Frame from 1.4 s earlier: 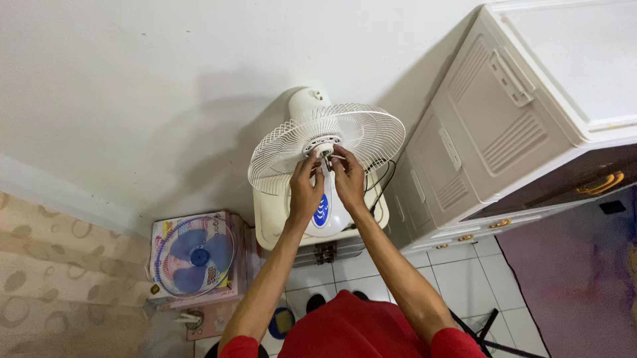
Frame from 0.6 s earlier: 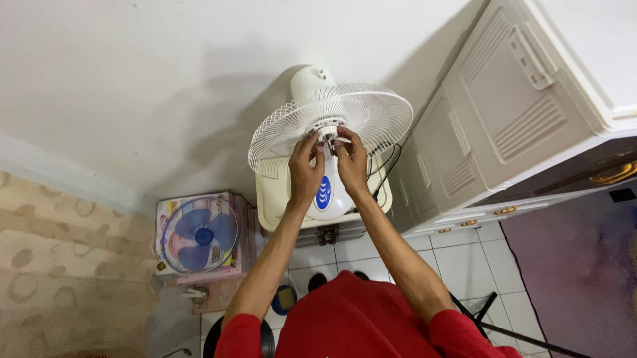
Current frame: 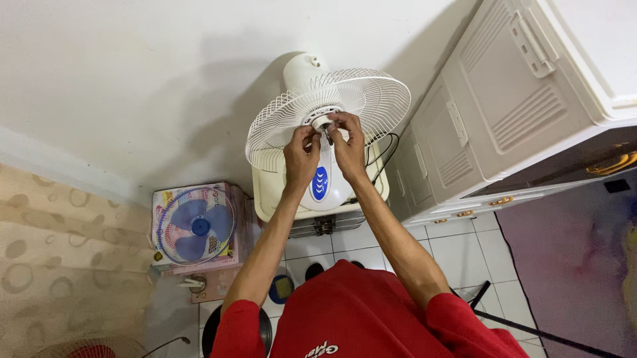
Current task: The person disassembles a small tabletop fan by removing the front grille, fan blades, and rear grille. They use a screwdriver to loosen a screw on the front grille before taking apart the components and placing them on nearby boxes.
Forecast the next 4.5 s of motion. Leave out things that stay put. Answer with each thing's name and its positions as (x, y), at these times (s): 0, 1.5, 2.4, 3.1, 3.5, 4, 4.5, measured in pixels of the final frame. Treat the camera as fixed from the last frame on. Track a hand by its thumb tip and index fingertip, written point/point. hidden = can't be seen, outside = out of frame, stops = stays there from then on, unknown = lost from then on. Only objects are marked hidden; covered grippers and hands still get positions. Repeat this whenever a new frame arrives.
white plastic ring nut: (322, 123) (323, 123) (326, 120) (329, 128) (332, 139) (335, 167) (339, 198)
left hand: (317, 136)/(314, 128) (315, 139)/(311, 127) (316, 138)/(314, 126) (315, 140)/(316, 128) (315, 141)/(321, 132) (330, 170)/(328, 160) (333, 196)/(328, 186)
right hand: (331, 129)/(329, 117) (322, 120)/(336, 122) (318, 120)/(338, 117) (316, 127)/(336, 117) (319, 143)/(339, 128) (327, 170)/(344, 154) (336, 205)/(347, 183)

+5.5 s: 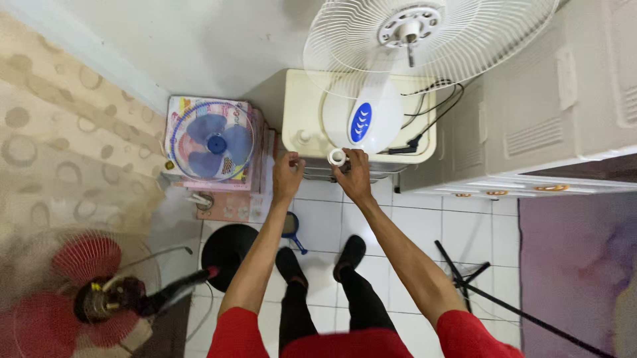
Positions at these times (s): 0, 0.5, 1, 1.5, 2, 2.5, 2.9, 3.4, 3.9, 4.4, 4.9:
white plastic ring nut: (337, 156) (315, 148) (311, 143) (298, 138) stops
white rear fan grille: (416, 28) (416, 28) (416, 28) (416, 28) (416, 28) (416, 28) (416, 28) (401, 19) (390, 36) (382, 49) (386, 66)
left hand: (303, 162)/(297, 154) (302, 144)/(304, 129) (300, 140)/(300, 126) (298, 148)/(296, 137) (352, 127)/(351, 113) (377, 84)/(378, 69) (337, 15)/outside (318, 5)/outside (306, 15)/(311, 3) (288, 22)/(299, 15) (286, 31)/(304, 33)
right hand: (334, 167)/(344, 149) (313, 158)/(323, 144) (307, 152)/(319, 140) (311, 158)/(323, 141) (388, 156)/(395, 144) (422, 127)/(430, 111) (399, 91)/(412, 64) (388, 62)/(408, 36) (385, 65)/(430, 29) (455, 74)/(478, 62) (483, 95)/(498, 80)

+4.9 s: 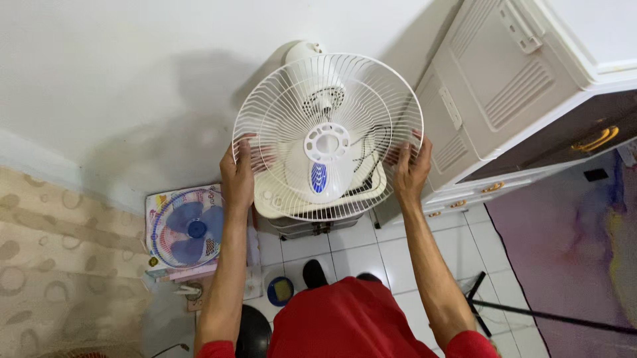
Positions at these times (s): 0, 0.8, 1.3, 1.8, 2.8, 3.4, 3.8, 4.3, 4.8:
white rear fan grille: (327, 140) (391, 176) (386, 184) (261, 234) (213, 231) (217, 218) (218, 219) (212, 223) (196, 229)
left hand: (243, 141)/(258, 136) (347, 235)/(333, 216) (366, 273)/(337, 252) (254, 323)/(234, 308) (209, 281)/(200, 277) (214, 257)/(191, 255) (216, 257)/(194, 258) (215, 254)/(192, 257) (224, 256)/(202, 248)
right hand: (406, 143)/(414, 130) (475, 195)/(480, 184) (460, 209)/(461, 200) (332, 249)/(335, 232) (258, 244)/(263, 228) (257, 224)/(258, 211) (256, 222)/(256, 210) (247, 226)/(253, 213) (241, 245)/(242, 226)

